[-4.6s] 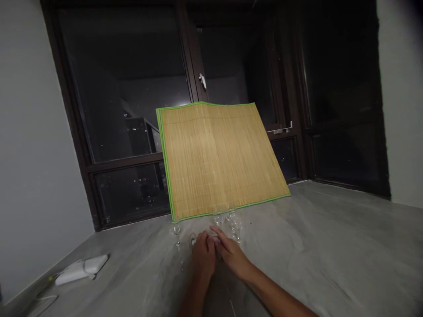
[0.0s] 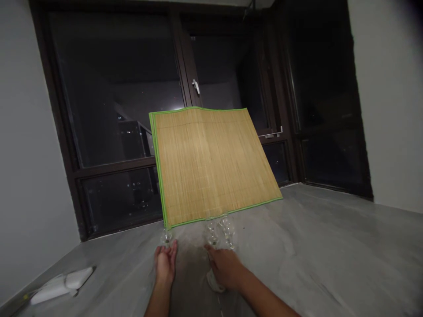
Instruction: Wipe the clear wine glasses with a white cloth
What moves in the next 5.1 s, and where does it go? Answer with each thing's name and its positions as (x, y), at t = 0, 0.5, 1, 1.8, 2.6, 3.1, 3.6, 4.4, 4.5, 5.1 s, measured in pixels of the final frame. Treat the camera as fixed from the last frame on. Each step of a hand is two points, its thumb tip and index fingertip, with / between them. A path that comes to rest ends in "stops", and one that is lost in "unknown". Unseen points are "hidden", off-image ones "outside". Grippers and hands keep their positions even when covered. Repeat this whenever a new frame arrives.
white cloth: (214, 280) (216, 271) (212, 271) (215, 241) (204, 262) (222, 241) (242, 220) (253, 230) (252, 235) (251, 236)
clear wine glass: (167, 238) (170, 241) (182, 244) (196, 254) (198, 262) (216, 246) (221, 245) (221, 249) (221, 249) (221, 244)
left hand: (170, 249)/(162, 246) (173, 243)/(172, 243) (186, 246)/(184, 247) (192, 262)/(195, 255) (208, 267)/(202, 256) (224, 262)/(214, 257) (233, 263)/(227, 253) (232, 280)/(228, 256) (231, 277)/(228, 255) (231, 268)/(229, 240)
right hand: (214, 263)/(206, 246) (218, 255)/(211, 243) (211, 255)/(205, 248) (216, 241)/(217, 227) (202, 280)/(199, 237) (225, 228)/(221, 218) (256, 215)/(261, 208) (255, 215)/(254, 216) (255, 222)/(256, 221) (259, 246)/(248, 220)

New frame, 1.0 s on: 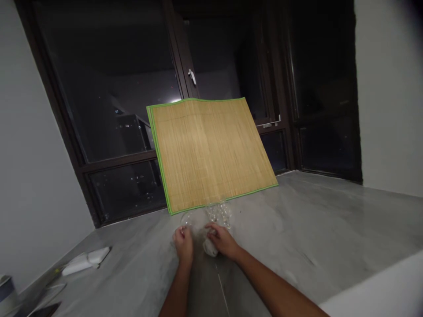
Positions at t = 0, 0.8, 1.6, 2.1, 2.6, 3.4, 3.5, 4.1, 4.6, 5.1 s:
white cloth: (210, 247) (212, 222) (202, 239) (218, 222) (236, 205) (247, 213) (246, 218) (245, 218) (246, 215) (247, 215)
clear wine glass: (184, 225) (196, 233) (198, 239) (213, 226) (218, 226) (218, 229) (218, 229) (218, 225) (209, 230) (176, 238)
clear wine glass: (213, 217) (213, 217) (213, 217) (213, 217) (213, 217) (213, 217) (213, 217) (212, 218) (205, 223) (177, 230)
clear wine glass: (211, 210) (211, 210) (211, 210) (211, 210) (211, 210) (211, 210) (211, 210) (210, 210) (207, 214) (178, 221)
left hand: (187, 228)/(185, 229) (193, 240)/(195, 234) (206, 243)/(202, 234) (220, 239)/(211, 235) (228, 240)/(223, 232) (227, 253)/(225, 235) (226, 251)/(225, 234) (227, 244)/(225, 222) (215, 248)/(221, 231) (188, 246)/(188, 233)
right hand: (209, 234)/(204, 229) (213, 222)/(214, 211) (201, 252)/(198, 220) (220, 211)/(218, 203) (248, 200)/(254, 194) (249, 200)/(248, 201) (249, 207)/(250, 206) (252, 226)/(243, 205) (252, 222)/(246, 205) (252, 221)/(248, 207)

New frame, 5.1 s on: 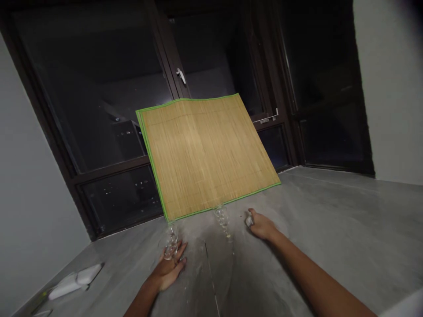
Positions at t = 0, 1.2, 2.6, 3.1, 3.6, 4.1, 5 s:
white cloth: (249, 220) (249, 221) (215, 249) (163, 294) (241, 205) (243, 208) (237, 211)
clear wine glass: (224, 221) (224, 221) (224, 221) (224, 221) (224, 221) (224, 222) (189, 242)
clear wine glass: (170, 251) (154, 257) (150, 266) stops
clear wine glass: (171, 242) (160, 248) stops
clear wine glass: (220, 212) (220, 212) (220, 212) (220, 212) (220, 212) (221, 213) (186, 232)
left hand: (184, 258)/(185, 243) (171, 271)/(173, 250) (135, 283)/(134, 297) unknown
right hand: (253, 226)/(249, 210) (253, 227)/(248, 216) (219, 255)/(203, 221) (164, 290)/(153, 276) (240, 207)/(249, 191) (241, 209)/(249, 194) (236, 214)/(242, 198)

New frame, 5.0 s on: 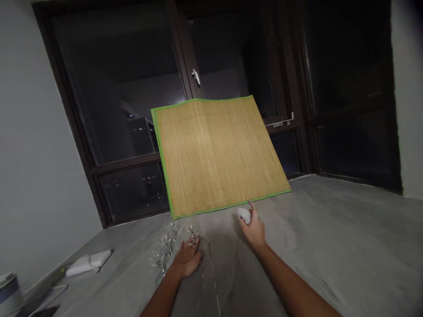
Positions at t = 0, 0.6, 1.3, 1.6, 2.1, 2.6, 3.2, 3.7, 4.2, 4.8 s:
white cloth: (244, 215) (241, 228) (232, 228) (224, 228) (217, 235) (192, 250) (218, 232) (214, 235) (209, 246) (216, 235)
clear wine glass: (194, 240) (190, 237) (187, 232) stops
clear wine glass: (157, 259) (157, 259) (157, 259) (157, 259) (159, 254) (161, 251) (205, 232) (198, 230) (202, 237) (207, 242)
left hand: (201, 252)/(200, 237) (196, 245)/(195, 233) (187, 261)/(188, 262) (154, 263)/(138, 260) (167, 258)/(160, 255) (167, 258)/(163, 255) (203, 244)/(202, 232) (199, 239)/(194, 226) (198, 249)/(198, 230) (198, 254)/(202, 235)
right hand: (242, 217)/(249, 202) (233, 225)/(240, 215) (239, 232)/(236, 209) (229, 232)/(228, 209) (223, 242)/(220, 208) (201, 262)/(197, 223) (218, 240)/(220, 211) (218, 241)/(219, 212) (213, 253)/(205, 225) (218, 243)/(212, 219)

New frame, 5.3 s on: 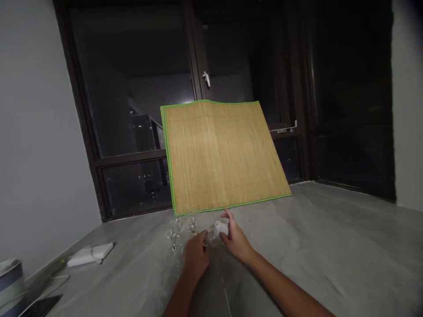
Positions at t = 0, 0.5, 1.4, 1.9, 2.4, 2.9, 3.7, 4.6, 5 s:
white cloth: (221, 228) (220, 234) (215, 235) (213, 240) (221, 228) (218, 244) (226, 229) (255, 208) (231, 223)
clear wine glass: (211, 237) (211, 239) (207, 238) (209, 239) (206, 241) (206, 229) (224, 223) (236, 214) (236, 214)
left hand: (204, 247)/(207, 231) (203, 247)/(208, 233) (197, 247)/(203, 234) (211, 247)/(211, 241) (207, 245)/(210, 236) (214, 239)/(209, 228) (206, 237)/(208, 235) (197, 236)/(188, 229) (200, 232)/(192, 228)
right hand: (224, 233)/(225, 209) (223, 241)/(214, 225) (217, 240)/(213, 220) (210, 253)/(211, 222) (226, 218)/(227, 213) (212, 246)/(210, 226) (224, 234)/(225, 216) (253, 208)/(261, 200) (232, 224)/(231, 210)

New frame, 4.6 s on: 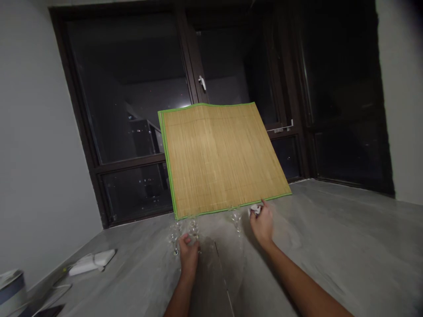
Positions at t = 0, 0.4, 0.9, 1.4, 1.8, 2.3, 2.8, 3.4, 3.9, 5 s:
white cloth: (255, 210) (232, 226) (234, 233) (232, 233) (217, 243) (225, 227) (225, 229) (226, 232) (226, 230) (221, 232)
clear wine glass: (194, 231) (194, 231) (193, 231) (194, 231) (206, 238) (213, 236) (213, 236) (214, 238) (214, 238) (210, 237)
left hand: (198, 241)/(189, 234) (201, 236)/(192, 233) (199, 235)/(193, 234) (198, 234)/(195, 233) (205, 242)/(201, 229) (211, 244)/(208, 230) (211, 246)/(208, 230) (214, 247)/(209, 234) (217, 247)/(211, 234) (212, 238)/(206, 231)
right hand: (253, 210)/(260, 201) (233, 227)/(231, 213) (236, 233)/(234, 222) (236, 235)/(232, 227) (216, 240)/(212, 229) (232, 228)/(228, 211) (224, 233)/(222, 221) (224, 235)/(221, 221) (227, 235)/(222, 221) (221, 231)/(224, 218)

